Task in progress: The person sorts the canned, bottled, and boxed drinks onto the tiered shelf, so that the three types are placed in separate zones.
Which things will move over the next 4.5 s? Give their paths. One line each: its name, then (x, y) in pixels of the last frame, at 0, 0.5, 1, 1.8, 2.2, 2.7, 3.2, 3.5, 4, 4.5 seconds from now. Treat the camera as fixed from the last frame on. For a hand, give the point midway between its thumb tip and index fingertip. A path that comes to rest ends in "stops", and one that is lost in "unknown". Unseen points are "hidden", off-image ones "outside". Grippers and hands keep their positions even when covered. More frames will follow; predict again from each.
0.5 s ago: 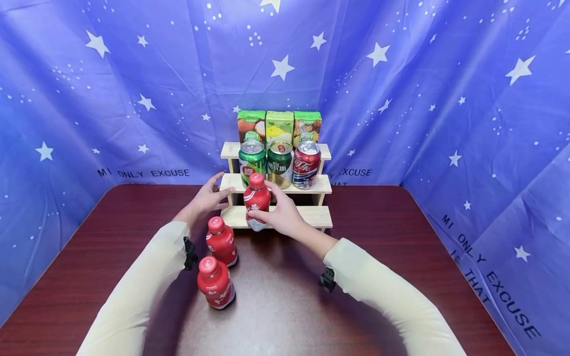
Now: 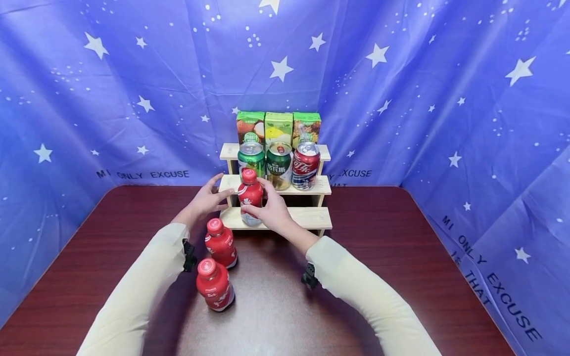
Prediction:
red drink bottle: (215, 285) (215, 285) (215, 285) (215, 285) (214, 285) (221, 285) (253, 255) (273, 227) (283, 201) (280, 197)
right hand: (252, 192) (253, 190) (259, 209) (228, 285) (215, 289) (221, 287) (252, 254) (273, 226) (284, 198) (282, 193)

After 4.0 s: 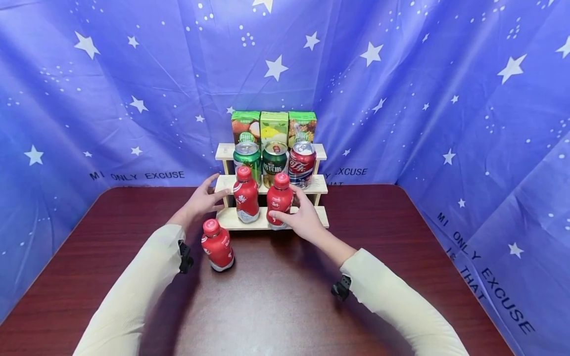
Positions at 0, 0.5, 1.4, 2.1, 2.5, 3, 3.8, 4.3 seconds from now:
right hand: (281, 198) (279, 193) (280, 193) (281, 211) (255, 231) (227, 244) (215, 242) (220, 242)

